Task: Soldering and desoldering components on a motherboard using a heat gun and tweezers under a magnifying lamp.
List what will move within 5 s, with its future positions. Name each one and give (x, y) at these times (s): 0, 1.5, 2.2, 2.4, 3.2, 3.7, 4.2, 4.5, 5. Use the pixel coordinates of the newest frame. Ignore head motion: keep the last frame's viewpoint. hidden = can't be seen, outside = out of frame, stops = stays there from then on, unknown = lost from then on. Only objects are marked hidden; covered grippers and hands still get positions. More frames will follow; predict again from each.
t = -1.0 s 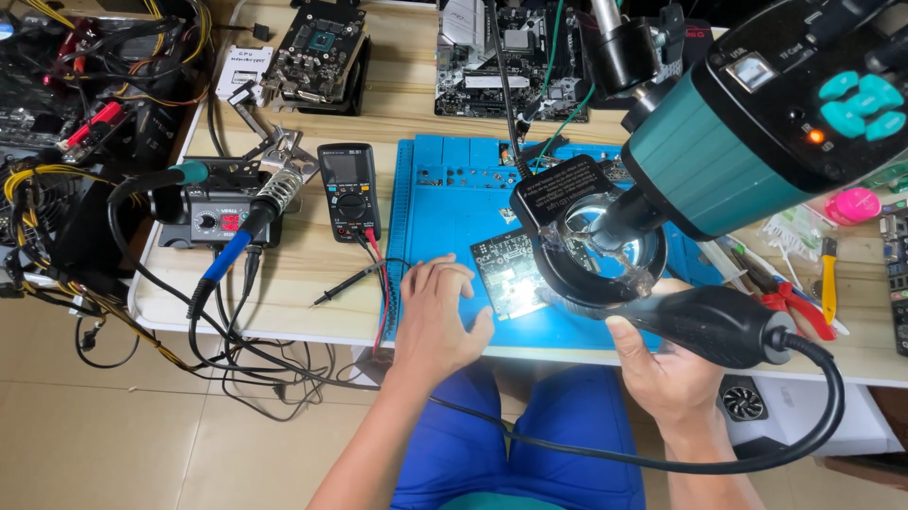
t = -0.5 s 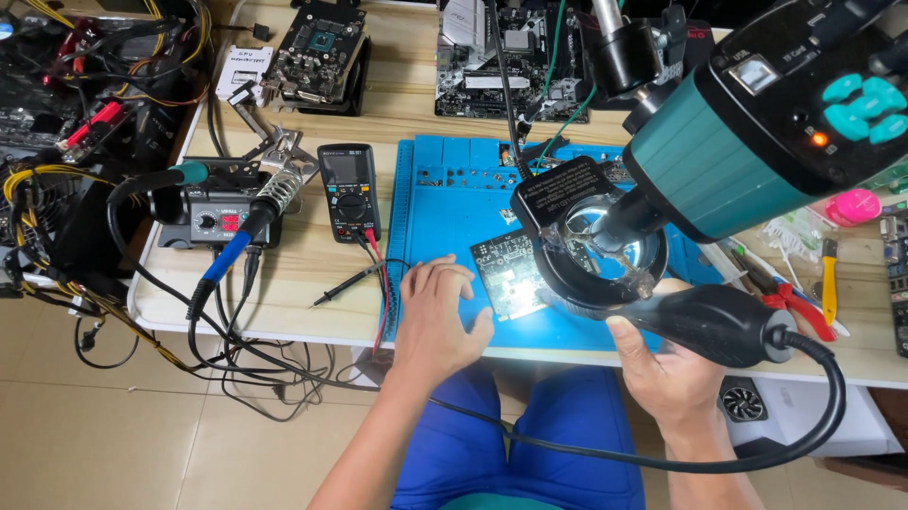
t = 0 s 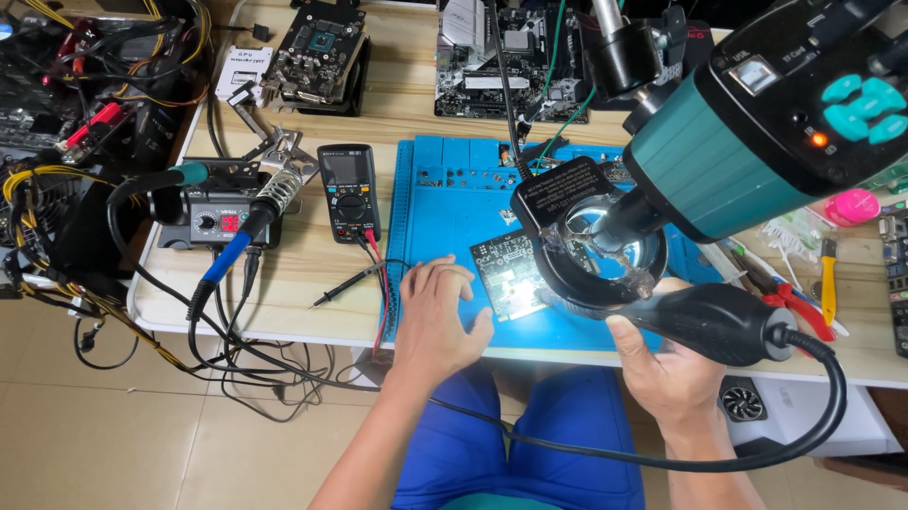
black hot air gun: (702, 320) (707, 314) (708, 313) (709, 313) stops

